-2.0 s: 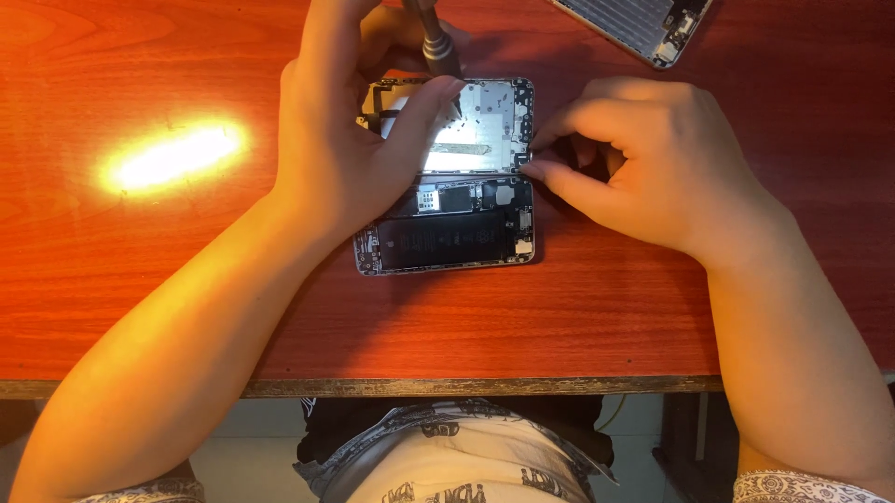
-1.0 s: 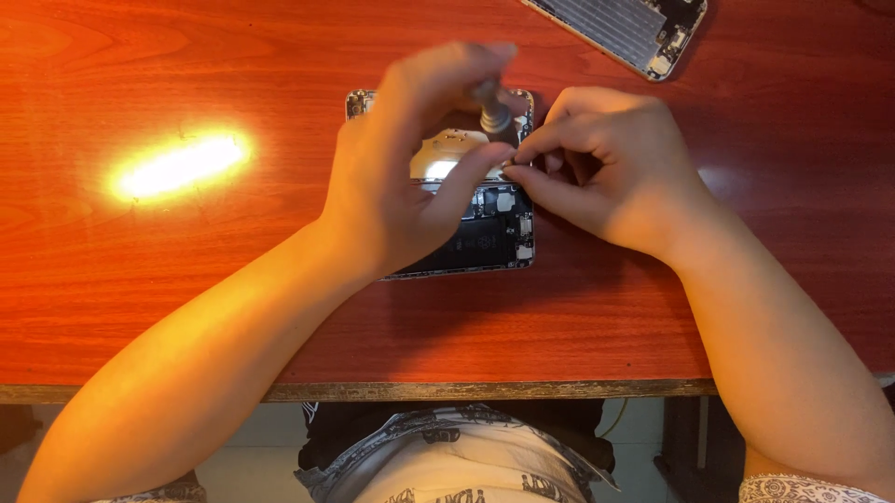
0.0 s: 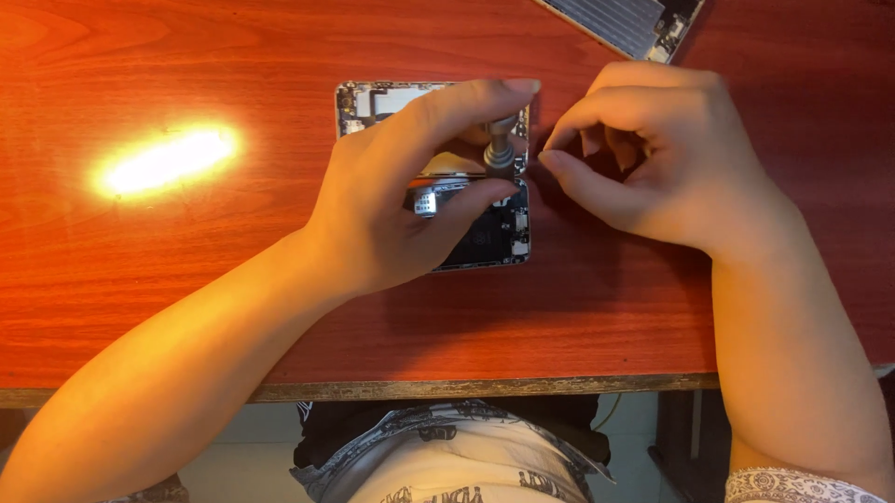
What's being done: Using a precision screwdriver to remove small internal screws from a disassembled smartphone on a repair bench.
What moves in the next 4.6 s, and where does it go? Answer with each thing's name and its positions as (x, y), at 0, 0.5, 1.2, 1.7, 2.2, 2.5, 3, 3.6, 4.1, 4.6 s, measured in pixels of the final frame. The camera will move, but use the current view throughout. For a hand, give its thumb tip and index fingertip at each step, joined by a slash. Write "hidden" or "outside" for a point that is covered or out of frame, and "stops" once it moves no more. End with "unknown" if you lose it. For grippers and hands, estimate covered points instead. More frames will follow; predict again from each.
silver precision screwdriver: (499, 154) (524, 204) hidden hidden hidden hidden hidden (496, 156) (506, 172) (491, 152)
left hand: (503, 180)/(516, 98) (531, 230)/(546, 165) (572, 275)/(561, 272) (563, 277)/(546, 296) (550, 266)/(564, 291) (519, 235)/(596, 256) (537, 234)/(592, 222) (507, 195)/(486, 91) (506, 198)/(506, 121) (502, 187)/(493, 95)
right hand: (541, 152)/(556, 160) (538, 181)/(573, 187) (551, 189)/(560, 193) (534, 187)/(557, 191) (528, 189)/(559, 188) (552, 193)/(558, 187) (535, 198)/(556, 186) (526, 216)/(521, 207) (508, 219)/(537, 220) (524, 206)/(518, 180)

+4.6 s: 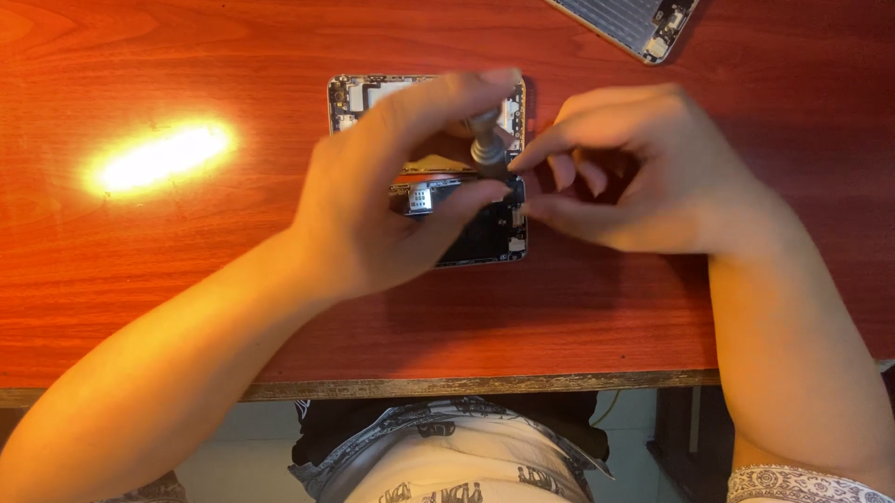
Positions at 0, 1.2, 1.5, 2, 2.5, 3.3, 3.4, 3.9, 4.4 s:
silver precision screwdriver: (487, 147) (487, 151) (488, 154) (492, 162) (495, 167) (498, 171) (498, 169) (490, 157) (491, 158)
left hand: (498, 183)/(489, 88) (491, 187)/(508, 100) (493, 190)/(505, 107) (493, 191)/(509, 117) (498, 196)/(502, 116) (500, 195)/(504, 124) (498, 188)/(510, 119) (492, 190)/(505, 107) (491, 188)/(508, 112)
right hand: (521, 202)/(515, 176) (522, 196)/(556, 185) (524, 194)/(554, 186) (527, 194)/(551, 189) (501, 217)/(517, 204) (494, 209)/(551, 215) (491, 208)/(552, 216) (524, 189)/(533, 180) (521, 195)/(538, 183)

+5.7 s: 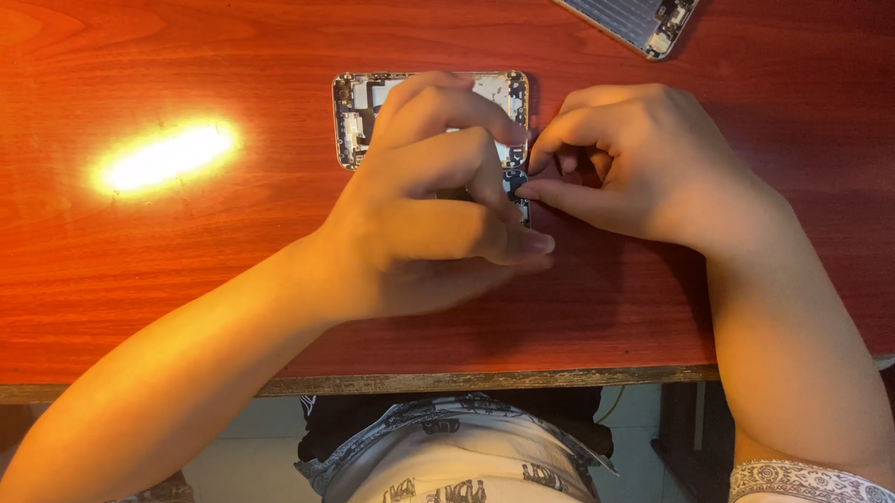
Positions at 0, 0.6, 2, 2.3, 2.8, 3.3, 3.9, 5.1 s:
silver precision screwdriver: hidden (511, 183) (451, 83) (470, 108) (488, 127) (454, 123) (455, 121) hidden
left hand: (553, 240)/(531, 256) (511, 180)/(555, 151) (478, 116)/(435, 11) (492, 143)/(453, 44) (503, 152)/(495, 67) (476, 164)/(455, 66) (472, 162)/(458, 59) (498, 163)/(500, 199)
right hand: (526, 189)/(537, 177) (526, 185)/(576, 181) (494, 171)/(500, 145) (490, 166)/(494, 152) (492, 167)/(517, 167) (518, 167)/(542, 162) (516, 193)/(539, 174) (532, 177)/(540, 177)

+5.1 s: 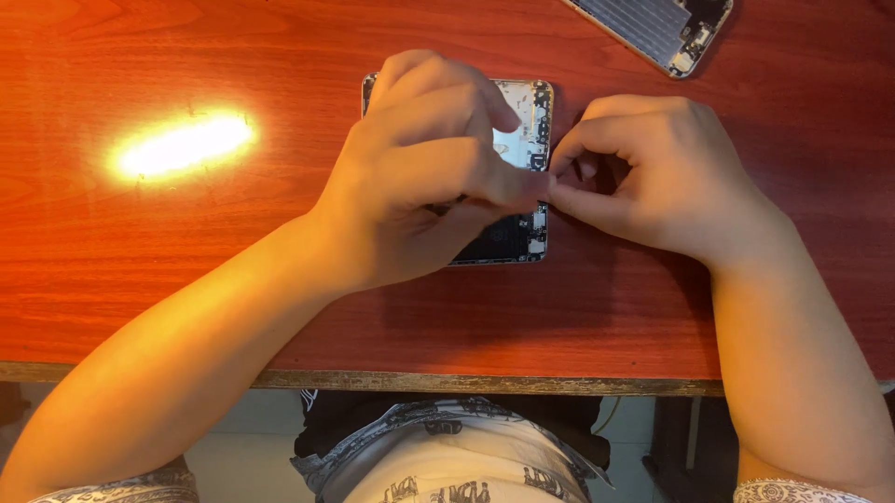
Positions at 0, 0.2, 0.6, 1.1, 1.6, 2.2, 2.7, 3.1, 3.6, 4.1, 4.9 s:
silver precision screwdriver: hidden hidden hidden (432, 34) (447, 36) (465, 53) (497, 88) (506, 103) (512, 111) (515, 139) (543, 206)
left hand: (529, 168)/(528, 203) (490, 169)/(528, 200) (506, 159)/(516, 196) (446, 65)/outside (456, 70)/outside (483, 87)/outside (503, 119)/(502, 13) (509, 128)/(513, 37) (512, 135)/(522, 52) (524, 166)/(526, 80) (541, 228)/(573, 173)
right hand: (551, 185)/(559, 185) (543, 189)/(557, 189) (537, 192)/(558, 186) (540, 189)/(555, 178) (540, 171)/(556, 162) (500, 159)/(509, 138) (502, 160)/(509, 153) (504, 155)/(518, 154) (507, 159)/(520, 157) (547, 158)/(573, 169) (551, 186)/(579, 188)

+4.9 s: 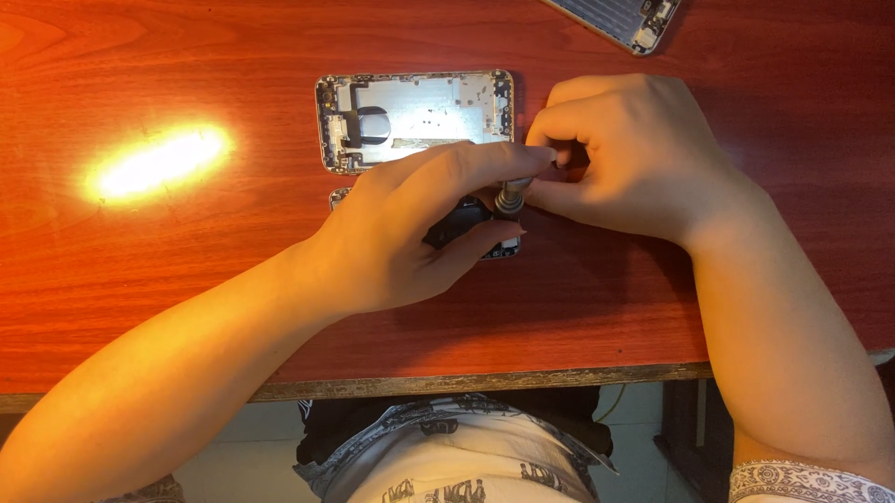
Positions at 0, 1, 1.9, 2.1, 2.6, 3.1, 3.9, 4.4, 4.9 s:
silver precision screwdriver: (509, 200) hidden hidden hidden (366, 21) (405, 52) (411, 62) (411, 65) (423, 81)
left hand: (511, 222)/(535, 163) (496, 218)/(536, 264) (533, 241)/(553, 282) (555, 247)/(592, 240) (387, 55)/outside (409, 85)/outside (446, 103)/outside (448, 108)/outside (461, 118)/(380, 4)
right hand: (524, 177)/(554, 177) (532, 183)/(549, 173) (535, 176)/(545, 183) (528, 180)/(552, 184) (505, 174)/(536, 165) (503, 164)/(521, 153) (475, 157)/(490, 152) (476, 149)/(492, 143) (482, 151)/(492, 149)

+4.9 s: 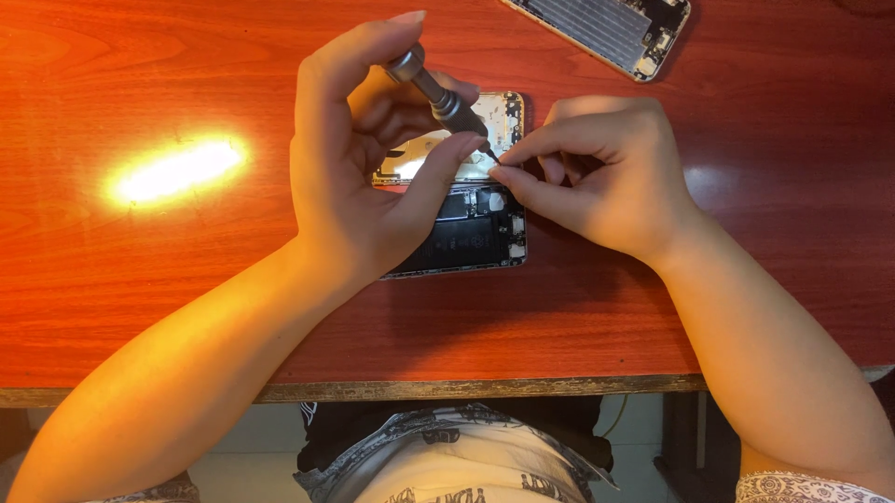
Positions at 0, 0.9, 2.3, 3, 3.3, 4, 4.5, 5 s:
silver precision screwdriver: (445, 103) (517, 228) hidden hidden hidden (405, 55) (427, 72) (426, 74)
left hand: (477, 137)/(411, 36) (523, 252)/(539, 198) (559, 305)/(562, 322) (553, 274)/(571, 307) (565, 287)/(581, 301) (417, 89)/outside (428, 101)/(420, 17) (440, 100)/(411, 14)
right hand: (493, 168)/(503, 166) (526, 197)/(548, 201) (533, 199)/(551, 198) (525, 203)/(549, 197) (539, 197)/(551, 202) (511, 183)/(540, 175) (505, 173)/(522, 165) (497, 170)/(501, 150)

